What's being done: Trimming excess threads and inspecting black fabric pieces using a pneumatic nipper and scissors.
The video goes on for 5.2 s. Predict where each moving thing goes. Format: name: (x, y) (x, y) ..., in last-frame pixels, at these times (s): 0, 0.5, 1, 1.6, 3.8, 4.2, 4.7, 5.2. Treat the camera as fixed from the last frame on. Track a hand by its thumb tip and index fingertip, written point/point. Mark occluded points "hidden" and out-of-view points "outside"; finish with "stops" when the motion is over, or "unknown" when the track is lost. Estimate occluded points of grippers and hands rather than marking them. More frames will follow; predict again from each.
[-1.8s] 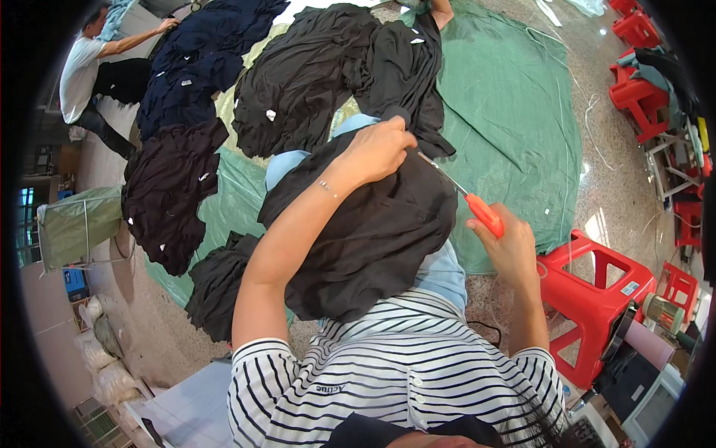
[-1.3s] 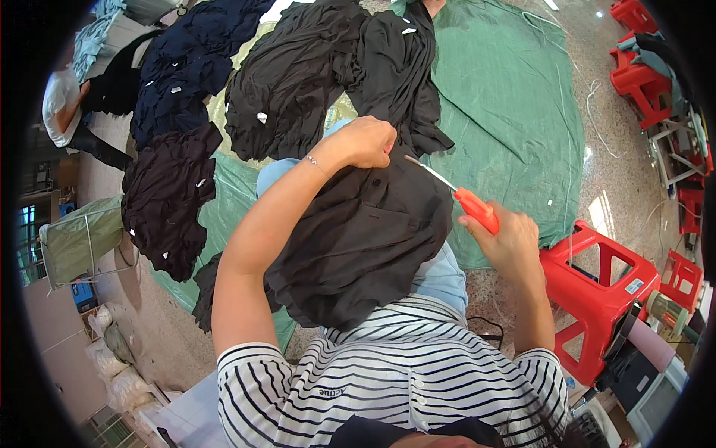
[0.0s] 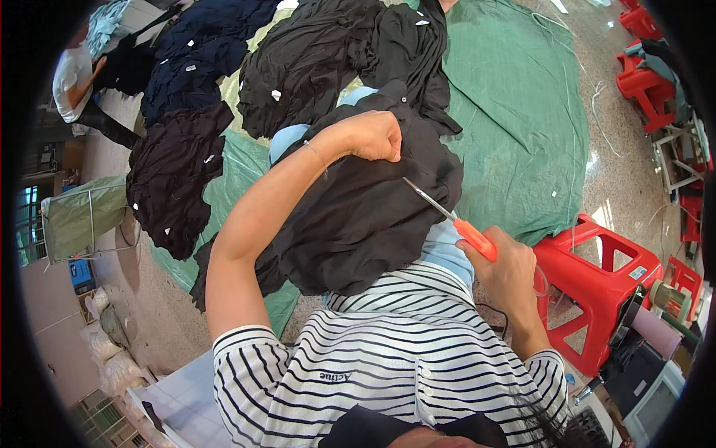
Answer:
orange-handled thread trimming tool: (467, 231) (501, 243) (488, 237) (529, 198) outside (480, 166) (473, 142) (424, 101)
black shirt: (364, 202) (366, 206) (370, 206) (369, 184) outside (402, 60) stops
black shirt: hidden hidden hidden hidden (355, 145) (355, 145) (356, 169) (341, 206)
left hand: (395, 159)/(388, 155) (427, 176)/(419, 169) (422, 162)/(406, 167) (367, 82)/(338, 62) unknown
right hand: (460, 247)/(486, 248) (494, 255)/(512, 250) (483, 252)/(502, 256) (517, 207)/(528, 208) (417, 7)/(438, 9) (477, 173)/(490, 175) (463, 153)/(468, 155) (427, 127)/(429, 107)

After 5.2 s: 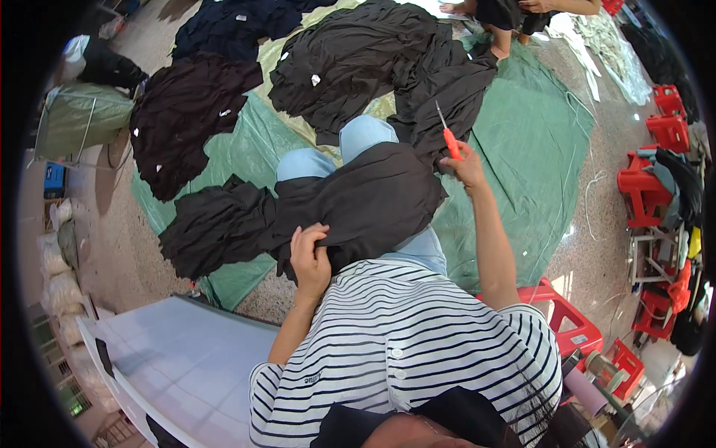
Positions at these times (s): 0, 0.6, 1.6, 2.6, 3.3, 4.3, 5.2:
orange-handled thread trimming tool: (450, 138) (477, 210) (479, 181) (500, 157) (509, 168) (522, 174) (474, 153)
black shirt: (364, 207) (363, 210) (369, 199) (368, 200) (368, 208) (355, 227) (375, 203)
left hand: (320, 239)/(322, 232) (314, 221)/(296, 197) (338, 219)/(319, 194) (340, 210)/(329, 183) (328, 210)/(321, 209) (259, 221)/(261, 229) (359, 201)/(358, 197)
right hand: (444, 161)/(452, 144) (460, 216)/(482, 207) (469, 195)/(489, 172) (479, 169)/(496, 152) (497, 178)/(510, 165) (509, 196)/(512, 172) (465, 163)/(475, 150)

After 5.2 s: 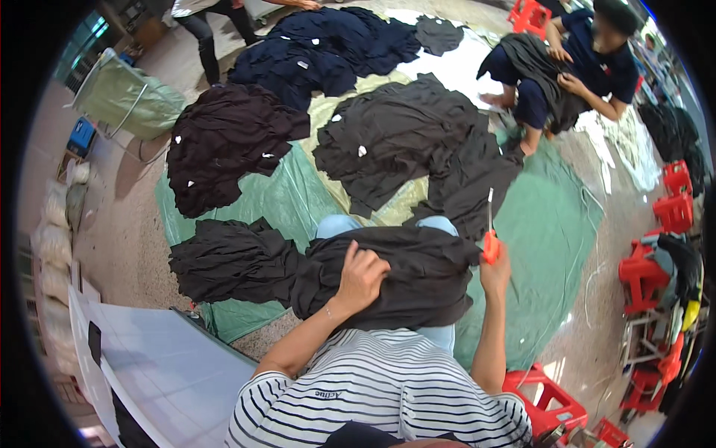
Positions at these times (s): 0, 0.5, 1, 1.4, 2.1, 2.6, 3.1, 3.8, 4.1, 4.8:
orange-handled thread trimming tool: (490, 242) (491, 233) (470, 321) (460, 321) (481, 316) (472, 315) (494, 316) (465, 319) (466, 316) (479, 312)
black shirt: (397, 278) (405, 264) (395, 273) (390, 278) (400, 284) (400, 281) (393, 285) (399, 273) (399, 272) (404, 277)
left hand: (385, 274)/(385, 271) (413, 277)/(411, 274) (427, 272)/(432, 269) (424, 268)/(429, 265) (448, 261)/(456, 255) (442, 257)/(444, 255) (441, 286)/(445, 271) (451, 238)/(443, 232) (445, 237)/(436, 230) (450, 241)/(452, 245)
right hand: (481, 251)/(492, 239) (481, 245)/(500, 226) (463, 331)/(476, 326) (455, 331)/(470, 340) (474, 325)/(486, 331) (466, 325)/(478, 335) (484, 323)/(494, 331) (457, 329)/(470, 332) (458, 326)/(473, 333) (472, 320)/(485, 331)

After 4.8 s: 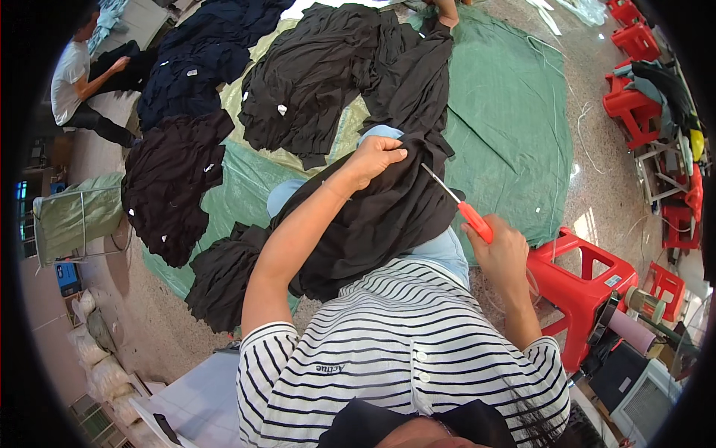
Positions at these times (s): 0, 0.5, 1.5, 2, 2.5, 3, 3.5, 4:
orange-handled thread trimming tool: (469, 214) (465, 216) (495, 194) (497, 200) (495, 208) (453, 148) (462, 91) (482, 157)
black shirt: (375, 213) (376, 218) (236, 82) outside (409, 82) stops
black shirt: hidden hidden (378, 217) (378, 217) (378, 217) (388, 217) (375, 203) (366, 207)
left hand: (405, 153)/(410, 155) (395, 147)/(401, 162) outside outside (400, 132)/(403, 131) (346, 232)/(329, 222) (295, 259)/(289, 243) (311, 294)/(310, 282)
right hand: (465, 226)/(485, 231) (459, 229)/(481, 234) (492, 203)/(501, 211) (495, 210)/(504, 217) (488, 215)/(498, 219) (444, 156)/(448, 157) (449, 116)/(452, 92) (475, 177)/(482, 155)

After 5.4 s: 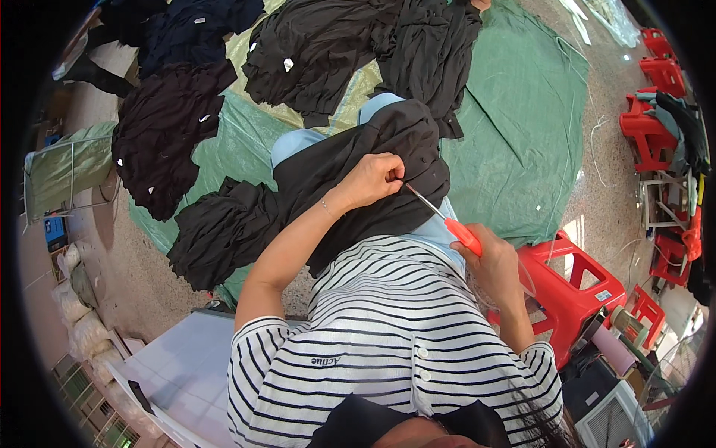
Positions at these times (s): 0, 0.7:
orange-handled thread trimming tool: (455, 228) (475, 217)
black shirt: (364, 179) (372, 191)
left hand: (397, 185)/(398, 176) (414, 166)/(417, 159)
right hand: (455, 245)/(467, 233) (467, 230)/(482, 227)

